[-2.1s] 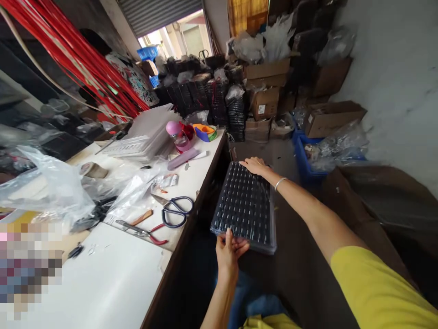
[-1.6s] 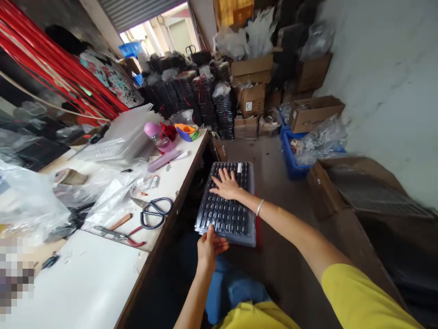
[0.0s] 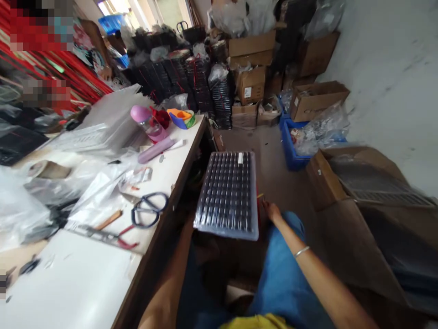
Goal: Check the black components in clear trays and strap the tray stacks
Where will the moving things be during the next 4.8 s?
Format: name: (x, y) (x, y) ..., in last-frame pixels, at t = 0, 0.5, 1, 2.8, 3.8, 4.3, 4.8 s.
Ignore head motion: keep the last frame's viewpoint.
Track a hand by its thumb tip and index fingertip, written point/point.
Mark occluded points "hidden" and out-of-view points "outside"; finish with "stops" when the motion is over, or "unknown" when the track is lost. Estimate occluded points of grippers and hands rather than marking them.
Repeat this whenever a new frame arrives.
yellow plastic strap: (260, 196) (275, 188) (235, 136) (272, 166) (217, 173) (224, 204) (227, 196)
right hand: (260, 200)/(261, 199) (270, 184)/(269, 183) (237, 187)/(234, 187) (322, 134)/(312, 141) (214, 182)/(216, 181) (236, 254)/(238, 243) (221, 247)/(223, 243)

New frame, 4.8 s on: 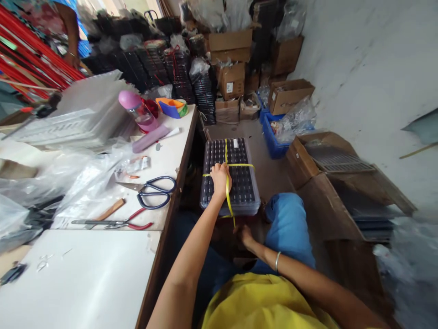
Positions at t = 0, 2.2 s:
right hand: (227, 224)/(228, 222) (215, 158)/(212, 160)

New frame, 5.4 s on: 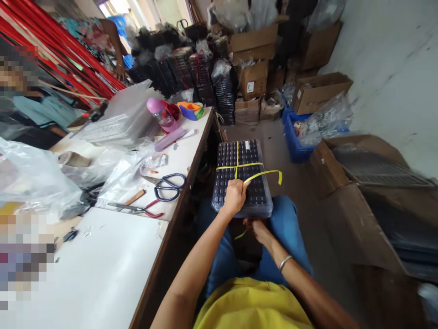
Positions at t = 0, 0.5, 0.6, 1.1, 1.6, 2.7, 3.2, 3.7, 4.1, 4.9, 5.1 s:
stack of clear trays with black components: (241, 177) (249, 177) (249, 177) (249, 177) (246, 180) (246, 186) (249, 183) (247, 180) (250, 183) (246, 178) (246, 178)
yellow plastic strap: (237, 167) (243, 166) (242, 165) (243, 167) (245, 174) (244, 169) (255, 164) (251, 164) (252, 158) (245, 173) (243, 174)
left hand: (248, 181)/(246, 190) (261, 182)/(258, 191) (260, 182)/(259, 191) (259, 183)/(258, 192) (260, 195)/(259, 194) (248, 166)/(246, 166) (252, 167)/(251, 160) (251, 154)/(247, 154) (256, 156)/(255, 164) (263, 205)/(261, 212) unknown
right hand: (242, 216)/(241, 217) (255, 234)/(257, 230) (256, 239)/(258, 233) (258, 226)/(259, 224) (271, 203)/(262, 210) (287, 210)/(277, 209) unknown

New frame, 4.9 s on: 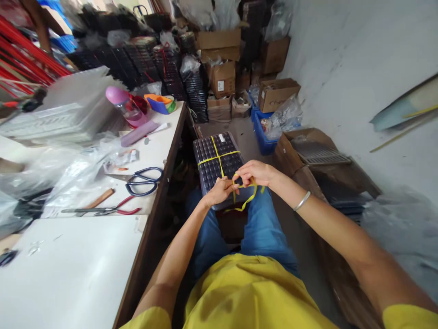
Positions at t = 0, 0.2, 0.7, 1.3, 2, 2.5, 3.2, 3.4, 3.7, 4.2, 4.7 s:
right hand: (235, 172)/(234, 179) (242, 173)/(237, 177) (227, 200)/(230, 205) (235, 195)/(231, 196) (246, 199)/(242, 200) (255, 192)/(250, 184) (234, 199)/(224, 199) (233, 201)/(226, 203) (231, 195)/(228, 199) (231, 191)/(230, 196) (236, 184)/(232, 187)

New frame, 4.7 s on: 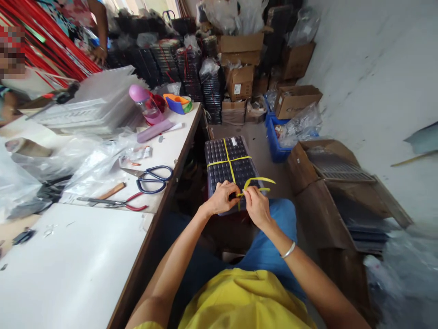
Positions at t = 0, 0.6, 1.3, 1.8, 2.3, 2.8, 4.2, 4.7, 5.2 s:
left hand: (239, 197)/(240, 198) (235, 193)/(241, 194) (240, 198)/(239, 200) (238, 196)/(236, 199) (233, 195)/(230, 200) (237, 200)/(237, 201) (232, 209)/(229, 205) (236, 204)/(234, 208) (241, 207)/(241, 210)
right hand: (246, 192)/(242, 195) (237, 200)/(236, 202) (241, 201)/(241, 202) (241, 199)/(239, 199) (247, 203)/(249, 206) (248, 201)/(246, 204) (249, 208)/(246, 203) (244, 201)/(240, 203) (244, 201)/(240, 204)

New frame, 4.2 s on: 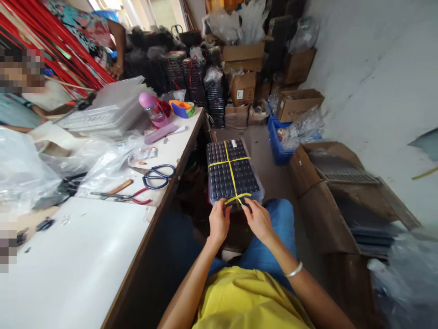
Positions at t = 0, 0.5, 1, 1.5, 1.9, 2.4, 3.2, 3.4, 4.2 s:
left hand: (230, 207)/(228, 203) (233, 201)/(232, 205) (238, 204)/(238, 207) (246, 200)/(247, 204) (240, 192)/(241, 186) (236, 200)/(244, 199) (235, 200)/(236, 196) (230, 200)/(232, 200) (236, 200)/(236, 211)
right hand: (247, 206)/(244, 201) (241, 199)/(238, 202) (242, 199)/(238, 202) (254, 200)/(247, 198) (243, 199)/(241, 195) (243, 201)/(239, 202) (243, 193)/(238, 199) (242, 193)/(237, 200) (241, 187)/(239, 190)

